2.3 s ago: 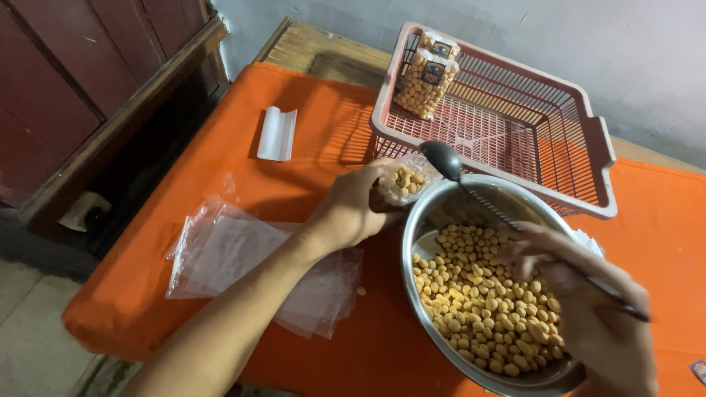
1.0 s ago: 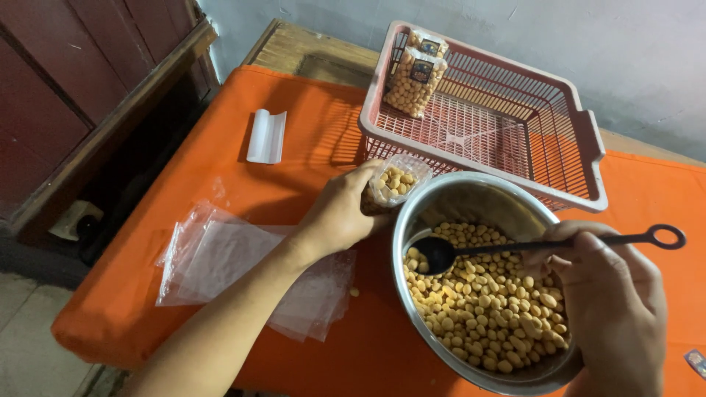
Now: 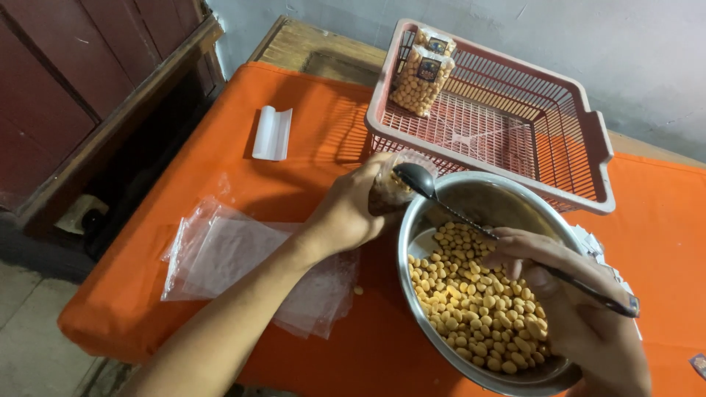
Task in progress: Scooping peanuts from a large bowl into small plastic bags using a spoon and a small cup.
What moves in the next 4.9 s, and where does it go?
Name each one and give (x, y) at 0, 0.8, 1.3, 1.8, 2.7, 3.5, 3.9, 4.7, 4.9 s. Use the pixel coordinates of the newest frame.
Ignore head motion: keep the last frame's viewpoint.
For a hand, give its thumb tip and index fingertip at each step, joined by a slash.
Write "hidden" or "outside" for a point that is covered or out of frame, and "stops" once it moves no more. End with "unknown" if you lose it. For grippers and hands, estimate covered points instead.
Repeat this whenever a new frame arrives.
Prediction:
black long-handled spoon: (502, 239) (513, 264) (549, 235) (535, 229) (566, 225) (512, 260) (535, 266) (506, 235) (506, 236)
clear bag of peanuts: (393, 185) (399, 183) (398, 183) (397, 183) (404, 170) (402, 175) (403, 175) (398, 183) (396, 184)
left hand: (386, 203)/(401, 165) (406, 210)/(408, 162) (402, 211)/(403, 160) (411, 224)/(398, 154) (407, 185)/(401, 147) (403, 209)/(402, 161) (406, 211)/(401, 157) (395, 202)/(404, 177) (400, 200)/(406, 168)
right hand: (532, 267)/(500, 243) (526, 270)/(495, 266) (613, 263)/(579, 236) (567, 265)/(532, 233) (627, 237)/(583, 229) (522, 263)/(494, 254) (561, 261)/(524, 260) (525, 263)/(503, 227) (529, 267)/(504, 235)

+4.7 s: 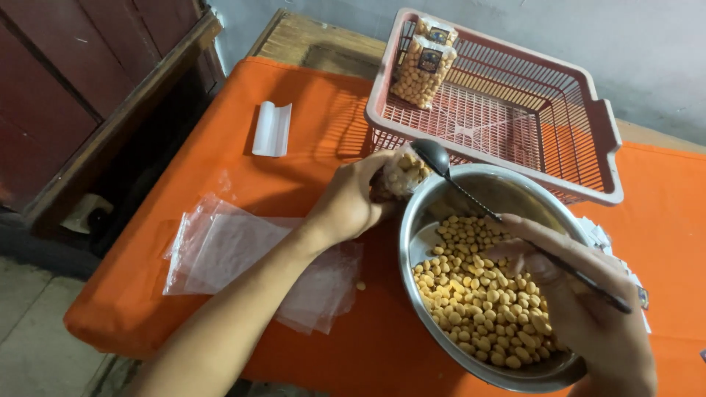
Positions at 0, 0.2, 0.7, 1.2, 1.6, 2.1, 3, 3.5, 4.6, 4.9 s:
black long-handled spoon: (510, 228) (509, 229) (574, 244) (530, 244) (513, 255) stops
clear bag of peanuts: (399, 176) (397, 178) (406, 173) (378, 164) (382, 162) (452, 330) outside outside outside outside
left hand: (396, 196)/(405, 170) (401, 194)/(407, 161) (407, 214)/(403, 152) (398, 194)/(379, 145) (404, 194)/(394, 129) (478, 383)/(464, 280) outside outside outside outside
right hand: (529, 256)/(506, 219) (533, 260)/(506, 228) (629, 260)/(597, 243) (675, 217)/(646, 209) (681, 224)/(656, 225) (551, 364)/(522, 322) outside outside outside/(589, 366) outside/(488, 373)

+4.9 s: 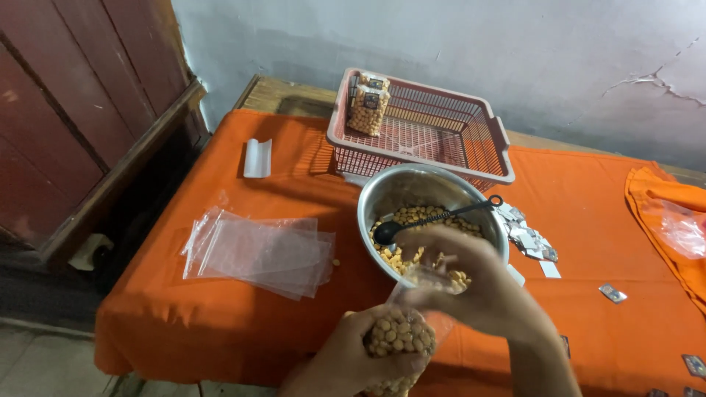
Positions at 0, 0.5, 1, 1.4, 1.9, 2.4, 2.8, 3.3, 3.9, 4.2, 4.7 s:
clear bag of peanuts: (399, 340) (399, 337) (411, 342) (404, 343) (409, 357) (397, 357) (398, 361) (395, 348) (393, 330) (393, 327) (396, 346)
left hand: (421, 363)/(417, 323) (422, 363)/(420, 324) (440, 364)/(425, 322) (431, 362)/(422, 318) (435, 389)/(439, 348) (428, 367)/(420, 332) (414, 369)/(419, 323) (393, 344)/(403, 314) (408, 338)/(403, 303) (407, 339)/(399, 301) (396, 354)/(412, 317)
right hand: (403, 303)/(398, 244) (447, 308)/(448, 270) (448, 305)/(462, 322) (398, 340)/(415, 315) (422, 341)/(432, 271) (425, 342)/(424, 354) (429, 348)/(422, 356) (403, 370)/(404, 364) (385, 372)/(405, 349) (409, 363)/(406, 348) (412, 349)/(420, 343)

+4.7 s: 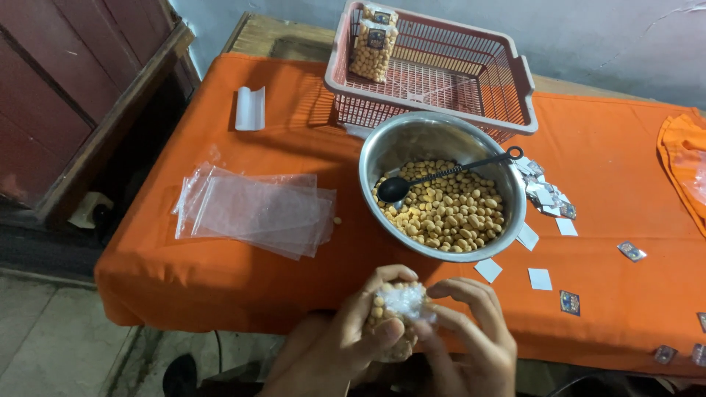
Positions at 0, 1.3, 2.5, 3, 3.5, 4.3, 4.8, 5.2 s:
clear bag of peanuts: (397, 314) (398, 358) (383, 329) (383, 315) (380, 300) (381, 272) (348, 218) (350, 217)
left hand: (397, 326)/(416, 283) (415, 332)/(423, 337) (376, 295)/(401, 291) (391, 292)/(391, 288) (397, 295)/(375, 276) (386, 276)/(379, 237) (347, 223)/(337, 194) (350, 225)/(339, 194)
right hand: (415, 318)/(424, 311) (431, 315)/(423, 339) (391, 333)/(390, 326) (387, 356)/(377, 334) (397, 357)/(402, 319) (395, 330)/(414, 324) (695, 297)/(705, 292) outside

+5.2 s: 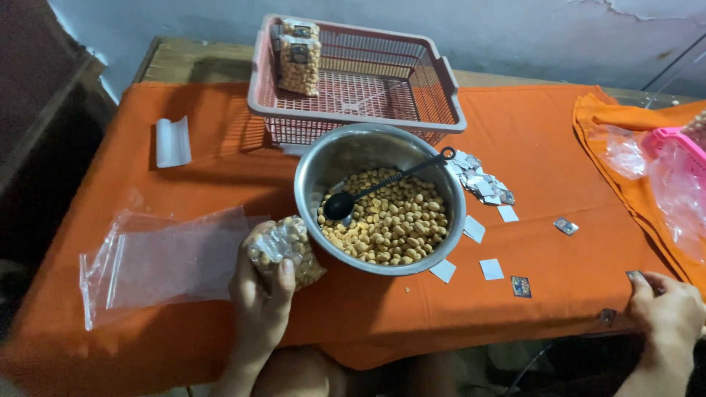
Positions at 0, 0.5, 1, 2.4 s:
clear bag of peanuts: (286, 253) (268, 270) (248, 285) (237, 300)
left hand: (285, 263)/(271, 229) (287, 281)/(261, 235) (293, 296)/(266, 237) (280, 307)/(265, 251)
right hand: (635, 273)/(643, 276) (482, 304)/(478, 302) (285, 290)/(284, 279) (277, 287)/(275, 277)

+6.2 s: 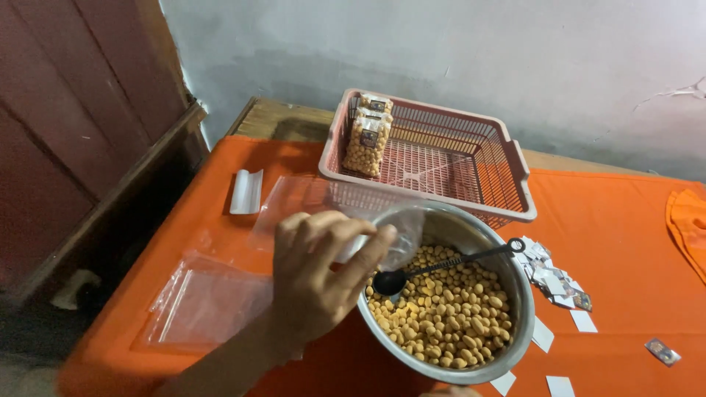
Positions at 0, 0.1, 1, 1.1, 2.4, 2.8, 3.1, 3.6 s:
empty clear plastic bag: (336, 221) (360, 216) (400, 185) (415, 178) (410, 181) (409, 190) (412, 186) (388, 191)
left hand: (380, 248)/(382, 225) (413, 247)/(416, 228) (389, 211)/(367, 189) (355, 193)/(316, 159) (330, 176)/(332, 169) (331, 181)/(329, 164) (341, 187)/(328, 185) (401, 230)/(398, 219)
right hand: (438, 395)/(437, 374) (443, 355)/(442, 335) (477, 208)/(467, 197) (490, 196)/(471, 200) (491, 192)/(483, 196) (481, 196)/(483, 195) (482, 197)/(484, 195) (434, 238)/(433, 233)

